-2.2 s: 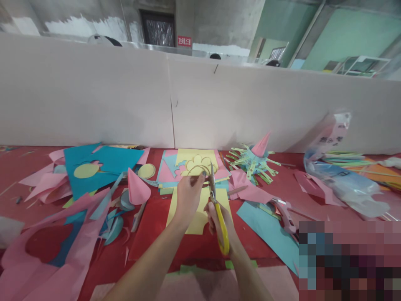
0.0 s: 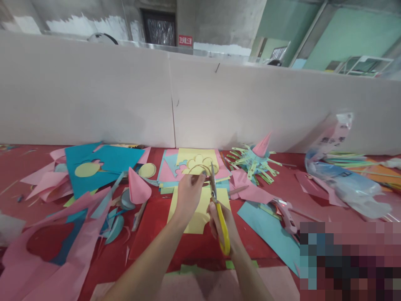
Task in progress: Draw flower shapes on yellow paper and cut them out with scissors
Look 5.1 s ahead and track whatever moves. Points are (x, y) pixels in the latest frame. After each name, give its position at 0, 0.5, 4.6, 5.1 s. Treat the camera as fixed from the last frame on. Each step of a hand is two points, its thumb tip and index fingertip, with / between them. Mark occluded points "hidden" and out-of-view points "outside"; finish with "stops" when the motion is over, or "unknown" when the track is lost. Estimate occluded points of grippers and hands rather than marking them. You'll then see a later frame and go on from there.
yellow paper flower: (201, 165) (201, 164) (205, 167) (208, 171)
left hand: (206, 173)/(210, 176) (203, 171)/(205, 172) (198, 171)/(198, 180) (202, 174)/(203, 182)

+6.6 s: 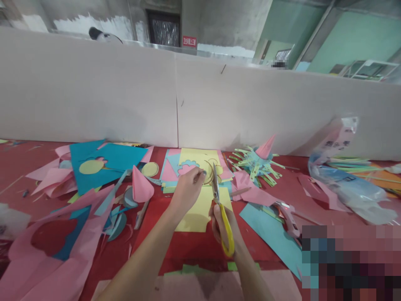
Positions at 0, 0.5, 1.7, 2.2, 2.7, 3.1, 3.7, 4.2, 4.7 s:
yellow paper flower: (211, 172) (211, 173) (211, 177) (211, 178) (211, 179) (210, 178) (209, 179) (207, 180) (206, 180)

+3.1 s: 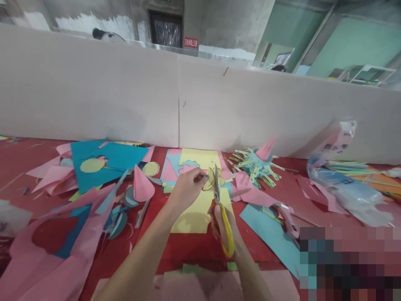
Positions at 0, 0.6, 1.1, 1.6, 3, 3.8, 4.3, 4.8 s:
yellow paper flower: (211, 179) (210, 180) (208, 181) (207, 180) (201, 183) (199, 185) (189, 203) (189, 203)
small yellow paper circle: hidden hidden hidden hidden (201, 173) (200, 172) (198, 172) (192, 172)
left hand: (206, 177)/(208, 180) (204, 176)/(207, 180) (203, 175)/(205, 180) (202, 175)/(204, 180) (198, 171)/(200, 176) (196, 170)/(199, 174) (195, 170)/(198, 173) (188, 175)/(191, 172)

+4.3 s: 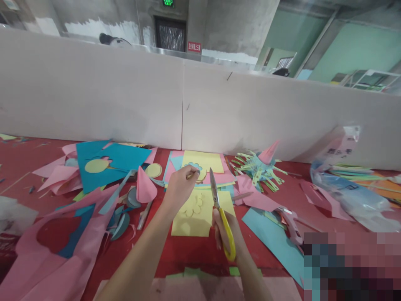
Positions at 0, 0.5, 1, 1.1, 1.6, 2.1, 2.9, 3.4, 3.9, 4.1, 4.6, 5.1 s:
scissors with yellow and red handles: (219, 213) (223, 209) (225, 207) (225, 208) (229, 204) (245, 198) (246, 214) stops
yellow paper flower: (192, 205) (192, 205) (192, 205) (192, 205) (193, 207) (194, 204) (196, 210) (195, 206) (195, 204) (196, 205) (199, 209) (199, 213)
small yellow paper circle: (200, 174) (194, 174) (170, 172) (165, 172) stops
left hand: (198, 172)/(201, 175) (191, 178)/(194, 174) unknown
right hand: (213, 209)/(214, 225) (219, 205)/(218, 221) (221, 203)/(220, 220) (221, 203)/(220, 220) (225, 204)/(227, 210) (244, 204)/(251, 201) (220, 196)/(213, 198) (206, 199)/(206, 193) (207, 200)/(207, 193) (208, 201)/(208, 192) (213, 200)/(213, 191) (211, 203)/(210, 192)

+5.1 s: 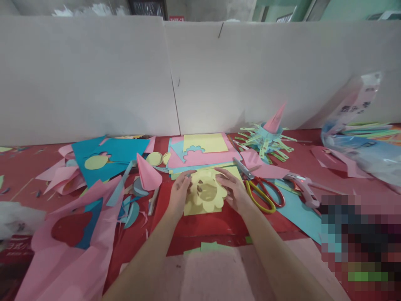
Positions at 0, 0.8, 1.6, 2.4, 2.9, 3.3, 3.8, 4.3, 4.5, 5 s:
yellow paper flower: (207, 190) (206, 203) (206, 205) (208, 205) (209, 195) (211, 193) (214, 180) (213, 182) (212, 178) (215, 175)
left hand: (190, 175)/(195, 173) (206, 184)/(206, 186) (206, 185)/(207, 190) (206, 185)/(207, 191) (201, 180)/(202, 185) (202, 180)/(203, 187) (206, 184)/(203, 190) (204, 183)/(200, 188) (202, 181)/(199, 187) (174, 174)/(169, 167)
right hand: (218, 179)/(215, 169) (213, 185)/(209, 175) (209, 187)/(210, 192) (211, 187)/(213, 192) (216, 180)/(218, 185) (219, 175)/(220, 184) (226, 171)/(226, 178) (226, 171)/(224, 177) (225, 171)/(222, 174) (227, 171)/(225, 174)

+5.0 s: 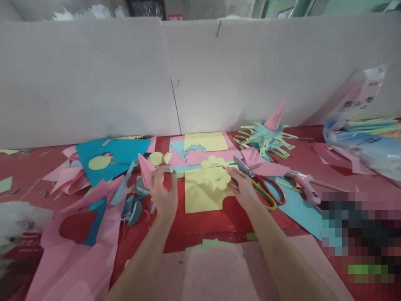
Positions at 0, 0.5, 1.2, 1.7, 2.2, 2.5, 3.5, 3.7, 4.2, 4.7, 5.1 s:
yellow paper flower: (216, 173) (220, 166) (214, 157) (205, 195) (207, 195) (207, 196) (207, 197) (207, 197) (208, 196) (208, 184) (236, 159)
pink paper cone: (147, 171) (148, 168) (206, 182) (206, 183) (206, 183) (206, 183) (206, 183) (206, 183) (206, 183) (208, 177) (208, 188)
left hand: (176, 173)/(170, 166) (159, 169)/(134, 158) (210, 191)/(202, 171) (190, 179)/(184, 168) (195, 180)/(189, 169) (194, 182)/(191, 170) (194, 182)/(193, 172) (194, 182)/(193, 172) (196, 183)/(195, 172) (191, 180)/(190, 169) (202, 184)/(198, 170)
right hand: (228, 169)/(226, 172) (232, 168)/(231, 173) (227, 183)/(218, 176) (224, 191)/(215, 194) (222, 182)/(220, 177) (218, 187)/(218, 178) (219, 187)/(219, 178) (220, 186)/(219, 178) (221, 186)/(221, 175) (225, 180)/(226, 172) (246, 172)/(251, 166)

